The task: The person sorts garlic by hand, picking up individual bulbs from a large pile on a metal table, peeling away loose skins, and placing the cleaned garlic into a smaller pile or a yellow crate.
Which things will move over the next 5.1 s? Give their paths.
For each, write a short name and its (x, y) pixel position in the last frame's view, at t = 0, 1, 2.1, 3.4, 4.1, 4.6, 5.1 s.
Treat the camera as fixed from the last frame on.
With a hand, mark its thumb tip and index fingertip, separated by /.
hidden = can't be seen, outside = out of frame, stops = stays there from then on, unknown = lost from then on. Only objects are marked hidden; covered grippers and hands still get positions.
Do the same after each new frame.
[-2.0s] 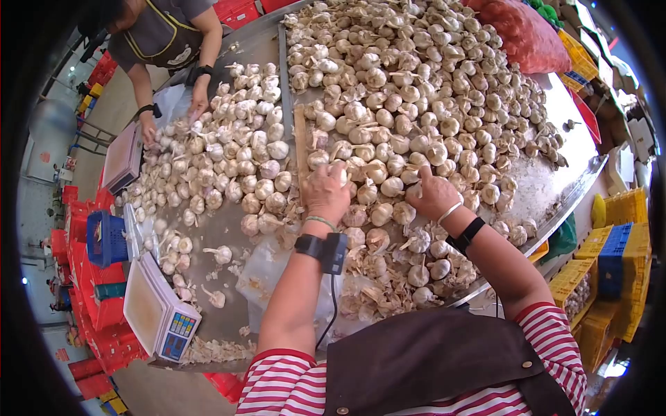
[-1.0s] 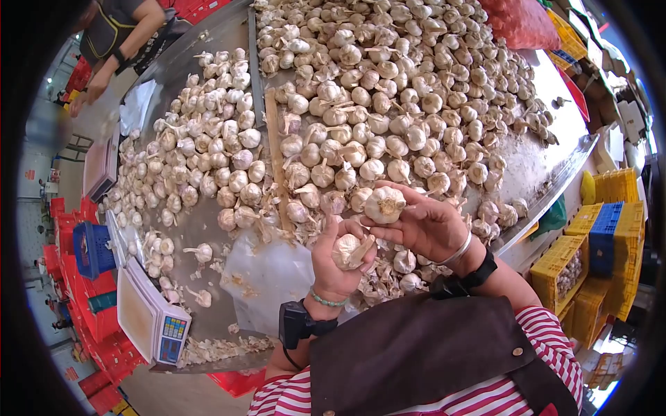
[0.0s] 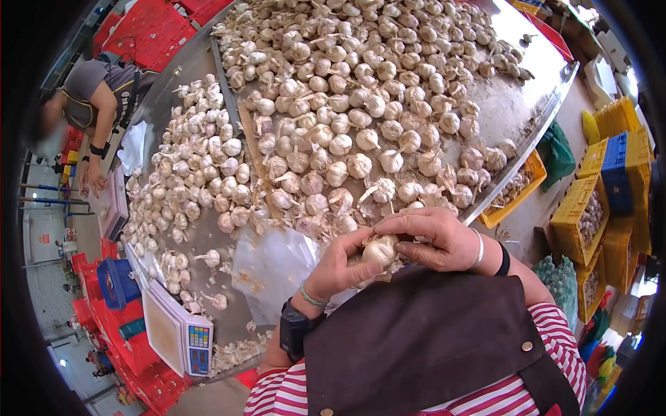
white garlic bulb: (380, 253) (406, 313) hidden hidden hidden hidden hidden
white garlic bulb: hidden hidden (385, 191) (322, 208) hidden hidden hidden
garlic bulb with stem: hidden hidden hidden hidden hidden (357, 166) (337, 247)
left hand: (384, 266)/(391, 237) (403, 332)/(412, 303) (384, 206)/(387, 187) (304, 225)/(321, 204) (351, 206)/(341, 191) (344, 213)/(336, 197) (288, 222)/(342, 208)
right hand: (403, 247)/(381, 231) (420, 291)/(412, 286) (420, 218)/(419, 215) (360, 238)/(336, 201) (388, 233)/(387, 219) (364, 175)/(359, 161) (328, 215)/(331, 206)

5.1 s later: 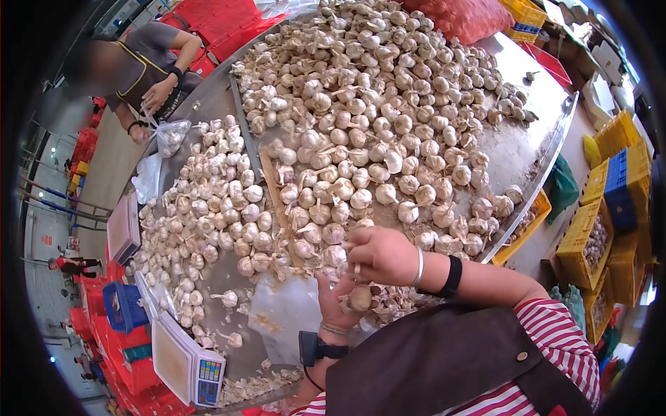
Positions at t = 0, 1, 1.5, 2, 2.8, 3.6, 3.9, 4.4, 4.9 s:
white garlic bulb: hidden (409, 147) (367, 174) (365, 264) hidden hidden hidden hidden hidden
white garlic bulb: hidden hidden hidden hidden hidden hidden (371, 214) (370, 201) hidden
left hand: (313, 273)/(363, 261) (341, 178)/(340, 167) (372, 177)/(368, 166) (354, 234)/(378, 216) (272, 212)/(268, 205) (206, 234)/(185, 239) (319, 241)/(313, 230) (314, 240)/(313, 236) (314, 253)/(306, 241)
right hand: (355, 270)/(357, 262) (404, 156)/(399, 141) (419, 142)/(411, 139) (397, 146)/(389, 131) (348, 194)/(337, 181) (279, 176)/(277, 161) (376, 214)/(372, 211) (367, 202)/(365, 198) (347, 218)/(331, 210)

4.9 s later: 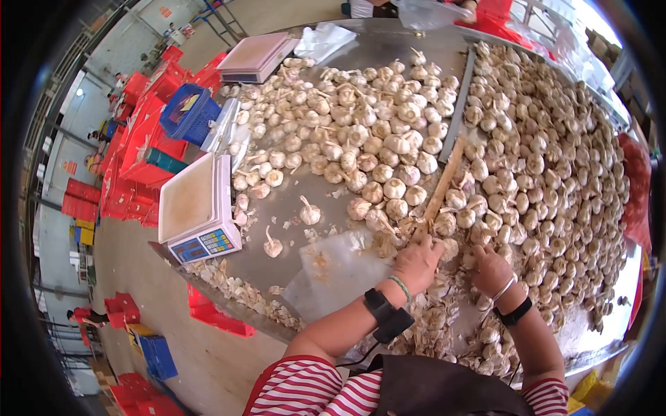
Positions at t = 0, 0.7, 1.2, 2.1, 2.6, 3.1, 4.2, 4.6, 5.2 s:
left hand: (428, 265)/(433, 250) (349, 150)/(332, 139) (379, 139)/(375, 119) (392, 77)/(392, 69) (429, 131)/(435, 128) (377, 101)/(385, 93) (397, 224)/(396, 210) (492, 392)/(494, 355) (478, 347)/(490, 324)
right hand: (477, 269)/(474, 251) (430, 266)/(447, 216) (471, 359)/(484, 351) (475, 362)/(481, 355) (473, 362)/(479, 356) (474, 362)/(479, 357) (472, 367)/(482, 359) (477, 395)/(491, 375) (532, 407)/(542, 404)

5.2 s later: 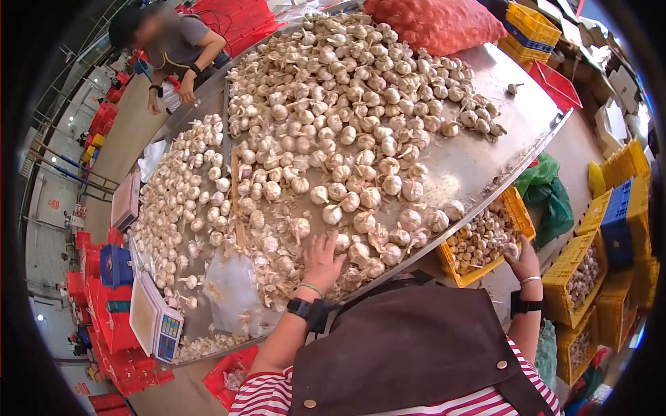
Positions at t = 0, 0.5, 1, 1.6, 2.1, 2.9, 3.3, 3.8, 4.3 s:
white garlic bulb: (340, 242) (321, 252) (322, 291) (334, 277) (332, 282) (330, 288) (301, 348) (287, 318) (203, 253)
white garlic bulb: hidden hidden hidden (337, 258) (336, 261) (334, 266) (299, 328) (292, 301) (200, 237)
garlic bulb with stem: (332, 213) (332, 213) (332, 213) (332, 213) (332, 213) (333, 240) (298, 303) (227, 257) (190, 228)
white garlic bulb: hidden hidden hidden (314, 157) (375, 157) hidden hidden hidden hidden
white garlic bulb: hidden hidden hidden hidden hidden hidden (348, 201) (272, 279) (203, 224)
left hand: (345, 258)/(334, 234) (321, 252)/(318, 243) (315, 272)/(323, 277) (321, 249)/(343, 248) (332, 234)/(323, 216) (320, 249)/(332, 234) (272, 323)/(291, 293) (260, 281)/(291, 274) (189, 237)/(197, 231)
right hand: (507, 251)/(518, 238) (402, 152)/(392, 138) (388, 148)/(389, 137) (320, 158)/(310, 150) (383, 161)/(374, 151) (426, 199)/(423, 188) (354, 206)/(346, 193) (283, 284)/(268, 265) (348, 262)/(351, 243)

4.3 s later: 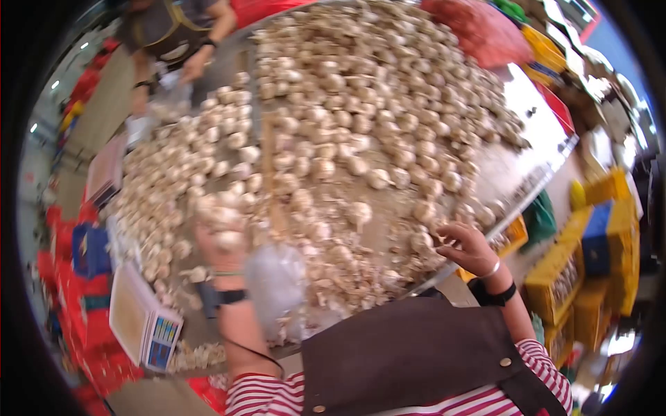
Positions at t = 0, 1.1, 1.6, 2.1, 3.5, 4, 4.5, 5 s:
white garlic bulb: hidden (465, 156) (377, 188) (403, 206) hidden hidden hidden hidden
white garlic bulb: hidden (382, 175) (376, 212) (394, 236) hidden hidden hidden hidden
white garlic bulb: hidden hidden hidden hidden (427, 239) (417, 238) (413, 239) (408, 239)
garlic bulb with stem: hidden hidden hidden hidden (427, 210) (427, 210) (428, 207) (414, 220)
left hand: (209, 218)/(219, 210) (382, 185)/(380, 172) (377, 189)/(378, 178) (382, 195)/(405, 190) (327, 196)/(330, 185) (418, 243)/(422, 230) (429, 224)/(433, 206) (417, 225)/(414, 213)
right hand: (440, 251)/(440, 232) (464, 147)/(453, 145) (426, 157)/(423, 153) (478, 164)/(441, 159) (498, 218)/(498, 208) (459, 235)/(456, 229) (527, 232)/(531, 215) (494, 205)/(495, 203)

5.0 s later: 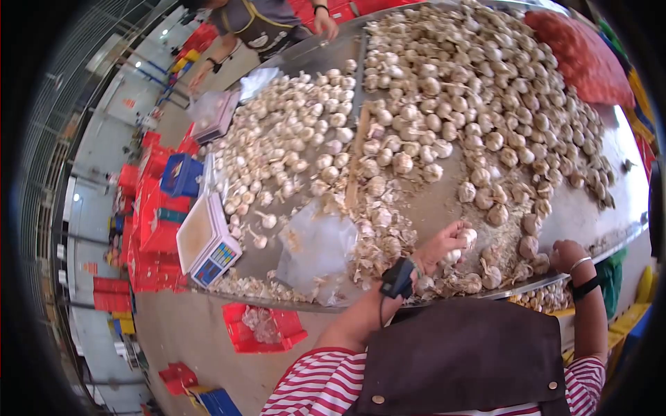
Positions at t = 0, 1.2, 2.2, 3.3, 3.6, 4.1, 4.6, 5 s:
garlic bulb with stem: hidden hidden (423, 281) (426, 270) (426, 266) (394, 259) (407, 279) (370, 244)
garlic bulb with stem: hidden hidden hidden hidden hidden (415, 240) (435, 284) (393, 240)
pair of garlic bulbs: hidden hidden (488, 260) (487, 274) (487, 268) (481, 252) (442, 237) (393, 216)
left hand: (465, 243)/(470, 231) (403, 268)/(427, 257) (266, 151)/(269, 148) (419, 286)/(431, 276) (420, 276)/(432, 261) (390, 232)/(423, 226) (404, 225)/(450, 253) (354, 203)/(396, 201)
right hand: (554, 256)/(557, 254) (414, 264)/(412, 242) (500, 259)/(504, 245) (492, 277)/(493, 271) (494, 275)/(496, 268) (504, 233)/(469, 223) (436, 251)/(439, 221) (462, 240)/(460, 228)

